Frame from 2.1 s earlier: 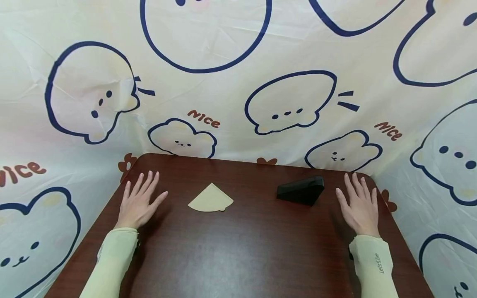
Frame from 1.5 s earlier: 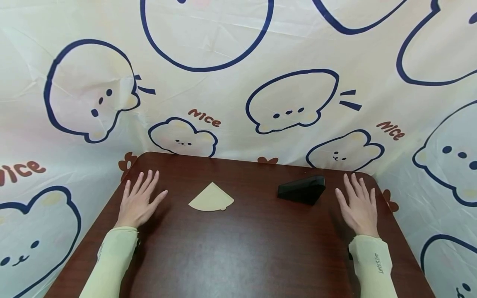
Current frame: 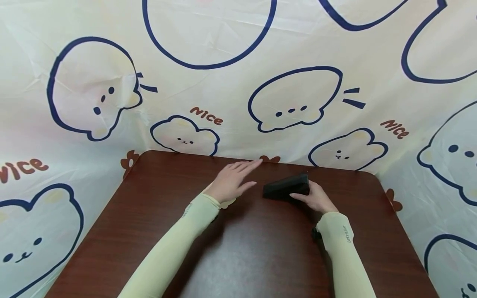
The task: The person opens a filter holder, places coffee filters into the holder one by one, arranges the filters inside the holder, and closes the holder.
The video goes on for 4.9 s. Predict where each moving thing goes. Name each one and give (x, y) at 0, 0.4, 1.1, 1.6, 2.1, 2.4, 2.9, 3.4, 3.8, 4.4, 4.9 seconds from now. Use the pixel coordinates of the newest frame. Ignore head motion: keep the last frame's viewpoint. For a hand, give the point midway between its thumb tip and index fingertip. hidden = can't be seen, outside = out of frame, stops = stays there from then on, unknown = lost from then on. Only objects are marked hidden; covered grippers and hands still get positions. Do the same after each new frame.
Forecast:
left hand: (253, 172) (284, 178) (294, 184) (291, 181) (281, 176) (274, 171) (264, 170) (254, 170) (247, 173) (240, 177) (239, 177)

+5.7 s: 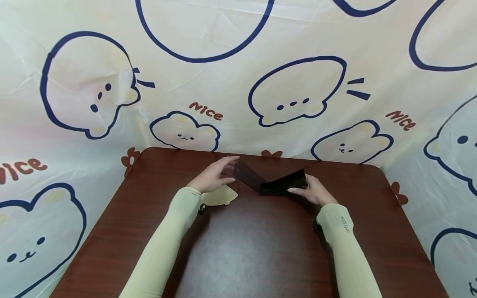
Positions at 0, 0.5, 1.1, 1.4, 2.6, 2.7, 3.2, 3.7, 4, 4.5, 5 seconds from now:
beige cone paper coffee filter: (219, 195) (219, 195) (219, 195) (219, 195) (220, 192) (220, 191) (219, 191) (219, 191) (219, 191) (218, 188) (217, 183)
left hand: (233, 170) (219, 178) (214, 185) (214, 185) unknown

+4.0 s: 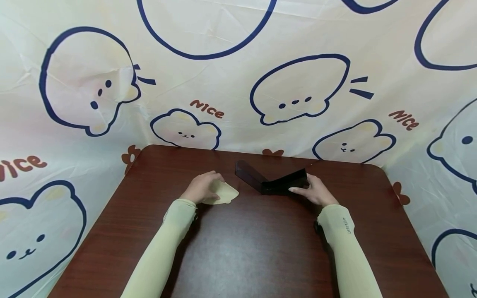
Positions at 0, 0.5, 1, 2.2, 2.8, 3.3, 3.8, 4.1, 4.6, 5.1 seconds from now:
beige cone paper coffee filter: (221, 191) (219, 189) (218, 184) (213, 166) (211, 163) (209, 159) (203, 158) (202, 157) (205, 156) (206, 159)
left hand: (217, 190) (215, 179) (212, 172) (203, 166) (206, 166) (200, 161) (189, 153) stops

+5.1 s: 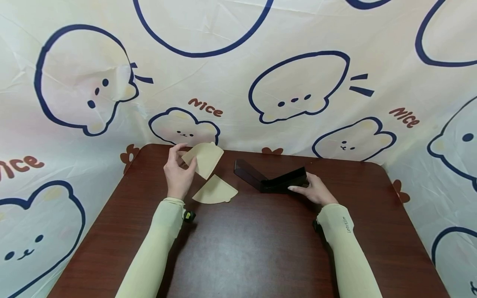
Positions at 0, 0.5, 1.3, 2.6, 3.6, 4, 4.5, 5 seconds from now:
beige cone paper coffee filter: (204, 158) (203, 155) (200, 150) (202, 153) (246, 145) (263, 148) (278, 154) (285, 160)
left hand: (186, 151) (186, 149) (183, 151) (189, 157) (231, 148) (249, 152) (263, 158) (270, 163)

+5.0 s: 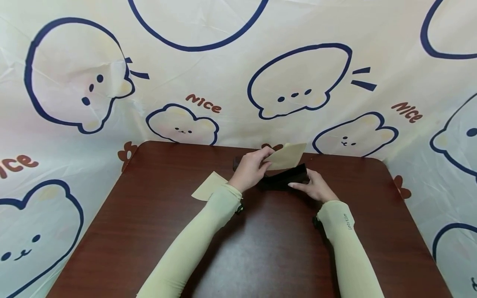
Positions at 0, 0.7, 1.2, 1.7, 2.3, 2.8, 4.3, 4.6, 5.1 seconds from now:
beige cone paper coffee filter: (285, 157) (288, 168) (288, 171) (288, 173) stops
left hand: (270, 160) (273, 166) (274, 169) (272, 172) (271, 175) (271, 174) (272, 173) (274, 170) (268, 151)

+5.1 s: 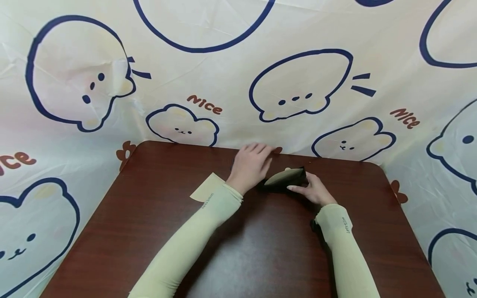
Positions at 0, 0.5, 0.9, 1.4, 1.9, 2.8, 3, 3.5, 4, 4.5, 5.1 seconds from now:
beige cone paper coffee filter: (207, 188) (207, 188) (207, 188) (207, 188) (215, 189) (220, 190) (220, 190) (221, 190) (221, 190) (223, 190) (224, 192)
left hand: (269, 153) (238, 143) (214, 149) (207, 167) (206, 180) (211, 184) stops

